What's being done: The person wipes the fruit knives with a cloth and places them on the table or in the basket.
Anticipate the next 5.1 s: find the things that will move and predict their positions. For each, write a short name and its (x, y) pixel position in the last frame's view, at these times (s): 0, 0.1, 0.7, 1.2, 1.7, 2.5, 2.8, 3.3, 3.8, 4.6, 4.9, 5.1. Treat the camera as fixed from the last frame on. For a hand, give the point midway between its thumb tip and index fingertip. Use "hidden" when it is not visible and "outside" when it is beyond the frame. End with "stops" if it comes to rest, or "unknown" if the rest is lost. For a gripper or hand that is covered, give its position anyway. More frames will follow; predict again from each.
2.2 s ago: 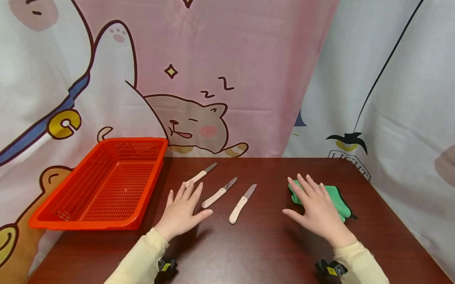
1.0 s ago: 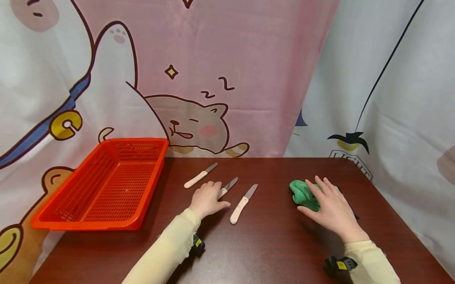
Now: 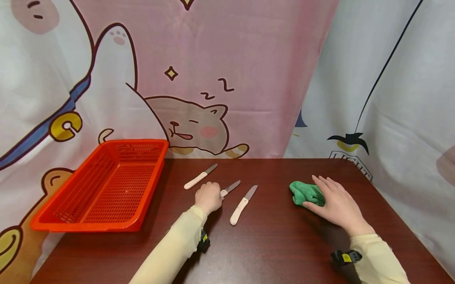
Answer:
fruit knife with pale wooden handle: (224, 193) (224, 193) (224, 190) (226, 187) (229, 186) (229, 185) (228, 185) (226, 185) (225, 184) (223, 181) (221, 185) (222, 185)
green cloth: (314, 197) (314, 197) (314, 197) (314, 197) (313, 197) (312, 197) (309, 197) (295, 191) (275, 179) (240, 181) (235, 183) (236, 184)
left hand: (224, 197) (223, 197) (225, 194) (227, 190) (233, 191) (234, 189) (235, 189) (233, 186) (232, 186) (229, 184) stops

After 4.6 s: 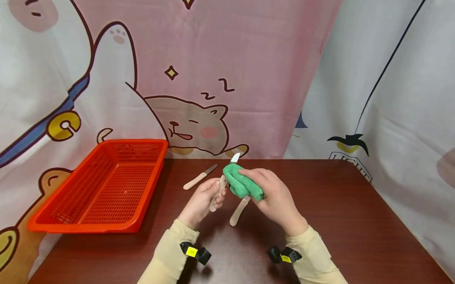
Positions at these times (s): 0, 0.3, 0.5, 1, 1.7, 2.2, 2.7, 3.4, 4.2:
fruit knife with pale wooden handle: (223, 182) (222, 185) (222, 186) (224, 187) (230, 186) (231, 187) (231, 188) (225, 185) (225, 185)
green cloth: (243, 183) (238, 185) (239, 186) (240, 185) (249, 179) (256, 174) (261, 172) (271, 167) (252, 179)
left hand: (229, 184) (228, 186) (229, 187) (231, 190) (237, 190) (238, 192) (239, 193) (232, 189) (232, 188)
right hand: (250, 182) (245, 185) (246, 186) (248, 186) (258, 177) (264, 175) (269, 173) (278, 169) (263, 178)

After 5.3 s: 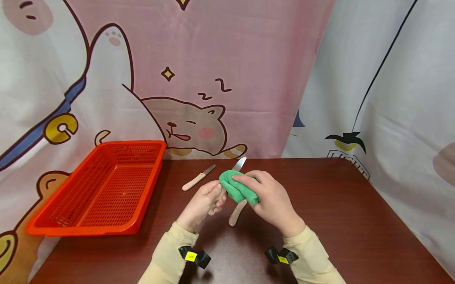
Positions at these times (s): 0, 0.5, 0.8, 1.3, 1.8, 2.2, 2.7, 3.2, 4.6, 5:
green cloth: (238, 187) (242, 184) (246, 180) (256, 175) (259, 172) (267, 169) (272, 167) (262, 174) (241, 188) (242, 188)
right hand: (246, 186) (251, 183) (256, 180) (264, 174) (269, 173) (276, 169) (281, 168) (271, 173) (249, 187) (249, 186)

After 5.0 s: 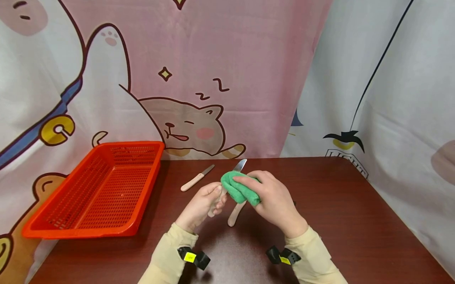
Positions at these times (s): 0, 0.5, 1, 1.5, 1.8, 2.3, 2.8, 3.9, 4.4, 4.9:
fruit knife with pale wooden handle: (223, 190) (225, 189) (227, 188) (228, 189) (227, 190) (224, 188) (219, 182) (222, 182) stops
green cloth: (240, 188) (242, 185) (249, 180) (256, 176) (264, 171) (269, 168) (270, 168) (261, 173) (244, 182) (238, 187)
left hand: (228, 194) (230, 192) (234, 193) (234, 194) (234, 194) (232, 193) (227, 187) (224, 186) stops
right hand: (247, 186) (251, 185) (259, 179) (265, 175) (273, 171) (278, 169) (278, 169) (270, 173) (253, 182) (247, 186)

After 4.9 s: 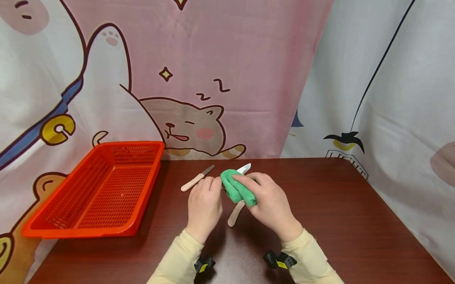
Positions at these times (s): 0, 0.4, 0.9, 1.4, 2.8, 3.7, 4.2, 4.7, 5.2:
green cloth: (238, 188) (240, 185) (250, 178) (259, 174) (242, 185) (240, 186) (249, 179) (256, 176) (267, 171)
right hand: (247, 186) (247, 185) (259, 178) (268, 174) (251, 183) (247, 185) (257, 179) (264, 176) (273, 171)

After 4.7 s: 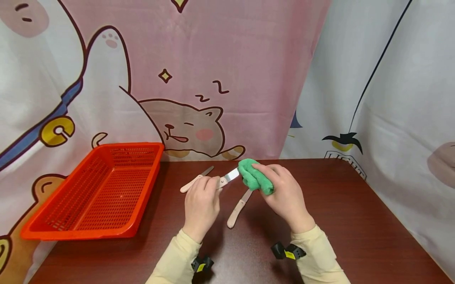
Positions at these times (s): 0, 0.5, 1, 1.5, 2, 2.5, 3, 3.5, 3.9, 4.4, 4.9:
green cloth: (255, 177) (266, 172) (284, 165) (263, 174) (242, 186) (237, 189) (238, 189) (240, 187) (247, 182) (256, 177) (266, 172)
right hand: (263, 176) (272, 172) (291, 165) (270, 174) (251, 185) (245, 189) (245, 189) (247, 187) (255, 182) (264, 178) (273, 173)

